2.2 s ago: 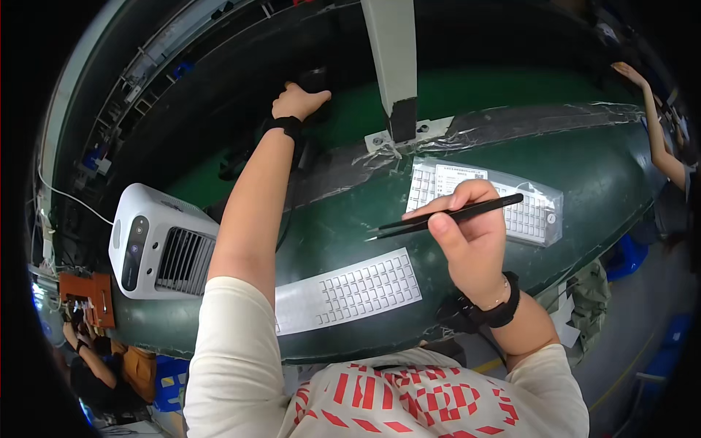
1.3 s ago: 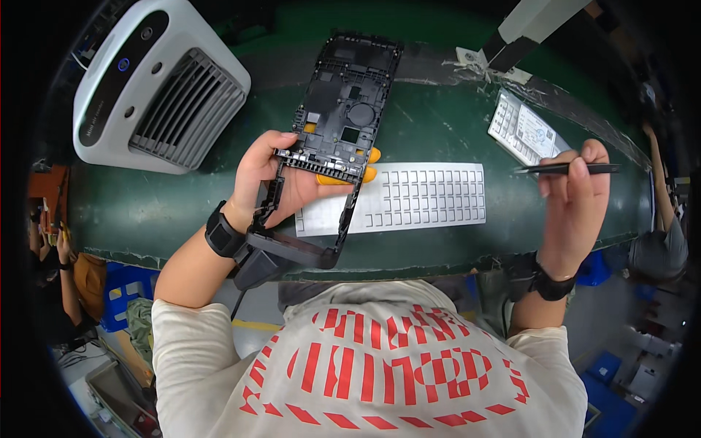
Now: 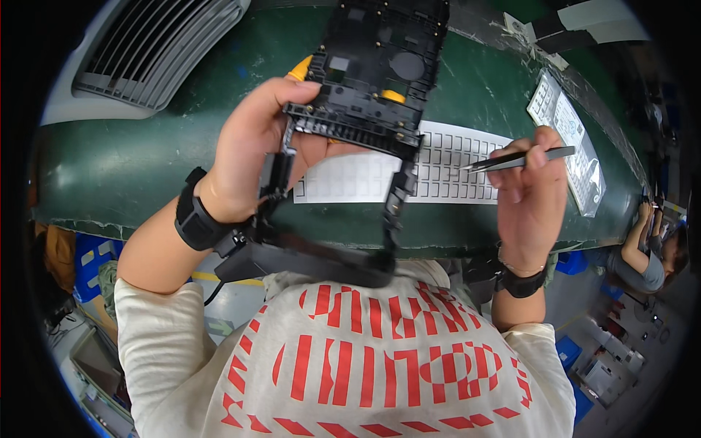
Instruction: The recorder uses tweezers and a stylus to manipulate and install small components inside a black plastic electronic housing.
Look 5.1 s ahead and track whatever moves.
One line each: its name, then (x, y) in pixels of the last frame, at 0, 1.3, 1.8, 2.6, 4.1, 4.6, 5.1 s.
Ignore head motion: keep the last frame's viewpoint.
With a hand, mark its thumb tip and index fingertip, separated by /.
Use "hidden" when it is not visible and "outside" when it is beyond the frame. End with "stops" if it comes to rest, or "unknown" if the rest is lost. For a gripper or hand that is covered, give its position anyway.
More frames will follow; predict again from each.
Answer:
black tweezers: (521, 159) (473, 119) (469, 120) (510, 108) (557, 107) (570, 122) (491, 122)
black plastic housing: (359, 115) (411, 130) (406, 126) (400, 120) outside hidden hidden
small U-shaped adhesive strip: (464, 168) (367, 139) (365, 140) hidden hidden hidden hidden
left hand: (307, 83)/(366, 74) (377, 216)/(388, 81) unknown
right hand: (533, 145)/(534, 136) (478, 105)/(497, 91) (474, 105)/(493, 91) (523, 104)/(549, 95) (558, 101)/(562, 104) (571, 111)/(575, 107) (479, 118)/(495, 107)

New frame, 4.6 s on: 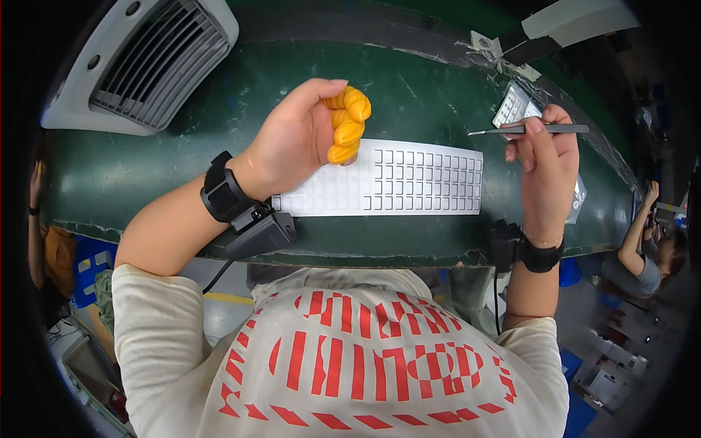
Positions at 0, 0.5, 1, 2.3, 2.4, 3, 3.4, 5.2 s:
black tweezers: (530, 129) (452, 138) (457, 138) (549, 142) (558, 146) (551, 146) (554, 147) hidden
black plastic housing: hidden hidden hidden (523, 27) (518, 24) outside (364, 84) (410, 158)
small U-shaped adhesive strip: hidden (381, 161) (393, 158) (512, 142) (527, 138) (501, 156) (490, 171) hidden
right hand: (529, 119)/(536, 114) (439, 135)/(456, 124) (450, 129)/(464, 123) (549, 142)/(545, 134) (560, 143)/(554, 136) (553, 144)/(554, 135) (571, 143)/(565, 133) unknown

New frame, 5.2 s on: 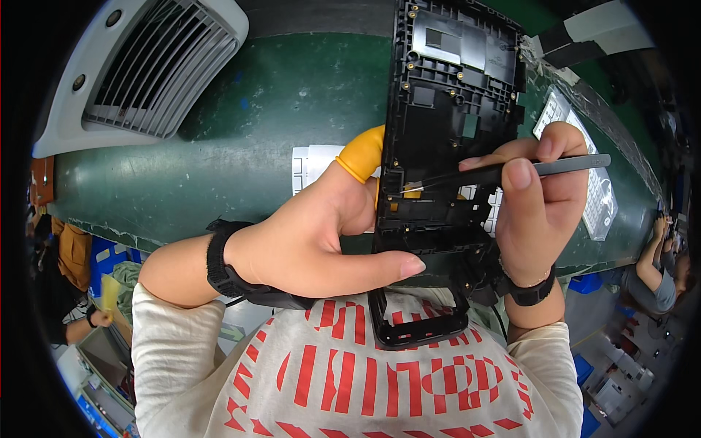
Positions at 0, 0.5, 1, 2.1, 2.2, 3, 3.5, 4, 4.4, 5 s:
black tweezers: hidden (504, 170) (507, 166) (502, 168) (501, 168) (490, 168) (523, 163) (563, 147) (548, 129) (522, 174)
black plastic housing: (447, 175) (443, 178) (439, 180) (438, 181) (438, 181) (429, 177) (423, 171) outside outside outside
small U-shaped adhesive strip: hidden (398, 178) (408, 177) (398, 175) (397, 175) (376, 173) hidden hidden hidden hidden
left hand: (404, 268)/(421, 117) (407, 268)/(422, 115) (407, 263)/(419, 116) (408, 267)/(420, 117) (408, 266)/(424, 118) (388, 186)/(409, 132) (370, 152)/(397, 127) outside outside (328, 89)/(376, 156)

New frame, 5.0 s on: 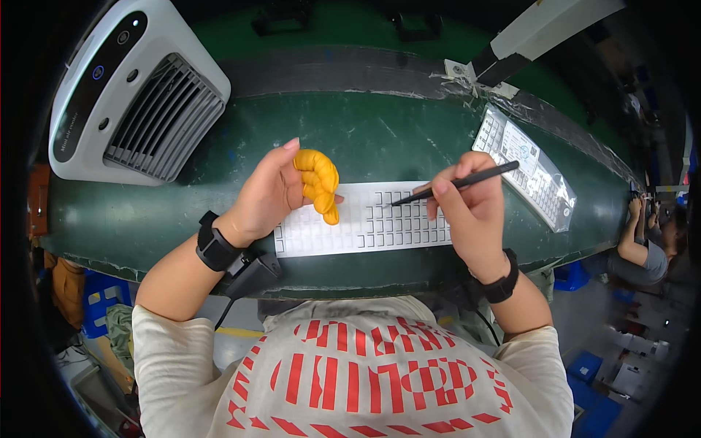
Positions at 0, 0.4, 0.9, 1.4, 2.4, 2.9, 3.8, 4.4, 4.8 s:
black tweezers: (456, 184) (446, 178) (460, 177) (478, 183) (511, 184) (458, 139) (422, 185) stops
black plastic housing: (416, 20) (416, 20) (416, 20) (327, 7) (341, 163) (355, 202) (384, 200) stops
small U-shaped adhesive strip: (380, 198) (380, 197) (400, 187) (407, 189) (447, 194) (382, 131) (335, 199) stops
left hand: (295, 140)/(334, 188) (299, 141)/(334, 192) (291, 140)/(333, 177) outside (259, 157)/(369, 149) (318, 192)/(360, 169) (347, 259)/(336, 130) stops
right hand: (438, 186)/(460, 170) (429, 177)/(447, 167) (455, 171)/(466, 164) (473, 180)/(484, 170) (525, 181)/(528, 170) (471, 132)/(479, 125) (427, 176)/(448, 156) unknown

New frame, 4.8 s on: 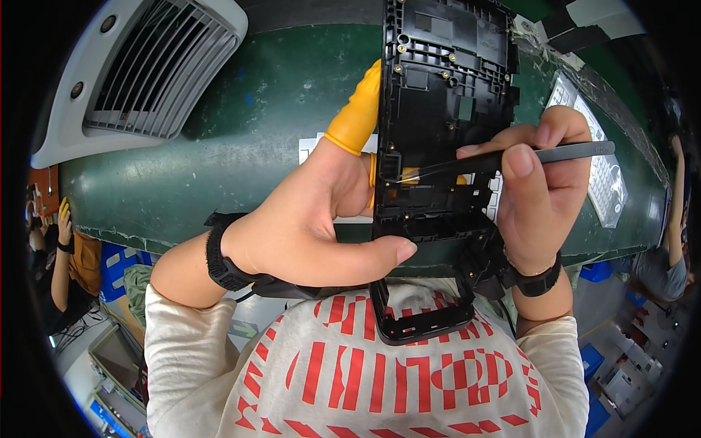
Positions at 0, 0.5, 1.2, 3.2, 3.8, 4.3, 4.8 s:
black tweezers: (506, 160) (499, 156) (631, 178) (610, 142) (502, 159) (500, 154) (530, 130)
black plastic housing: (440, 168) (435, 168) (415, 159) hidden hidden hidden hidden
black plastic housing: hidden hidden hidden outside (374, 121) (373, 132) (416, 155)
small U-shaped adhesive strip: hidden hidden hidden hidden (423, 173) (431, 170) (429, 148)
left hand: (403, 250)/(393, 70) (402, 207)/(392, 74) (381, 132)/(394, 68) outside (334, 93)/(387, 89) (327, 96)/(384, 95) (383, 211)/(381, 96)
right hand: (517, 147)/(539, 131) (507, 147)/(529, 126) (651, 187)/(654, 163) (612, 140)/(619, 135) (493, 157)/(508, 136) (494, 147)/(508, 132) (560, 115)/(557, 87)

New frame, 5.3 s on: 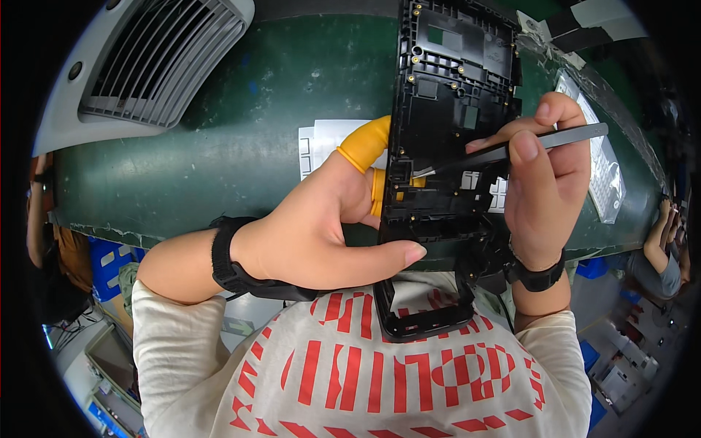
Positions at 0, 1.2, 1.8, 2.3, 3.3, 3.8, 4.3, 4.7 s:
black tweezers: (510, 149) (502, 148) (492, 148) (617, 162) (605, 156) (601, 149) (587, 114) (588, 116)
black plastic housing: (449, 170) (446, 172) (433, 171) (406, 161) outside outside outside outside
small U-shaped adhesive strip: (405, 171) (399, 170) (387, 169) hidden hidden hidden hidden hidden
left hand: (408, 250)/(415, 111) (405, 254)/(417, 113) (394, 192)/(405, 120) (377, 146)/(401, 115) outside outside outside outside
right hand: (524, 132)/(532, 104) (514, 133)/(526, 103) (497, 134)/(513, 109) (633, 161)/(636, 140) (600, 154)/(605, 142) (592, 149)/(598, 137) (585, 109)/(591, 107) (585, 109)/(591, 107)

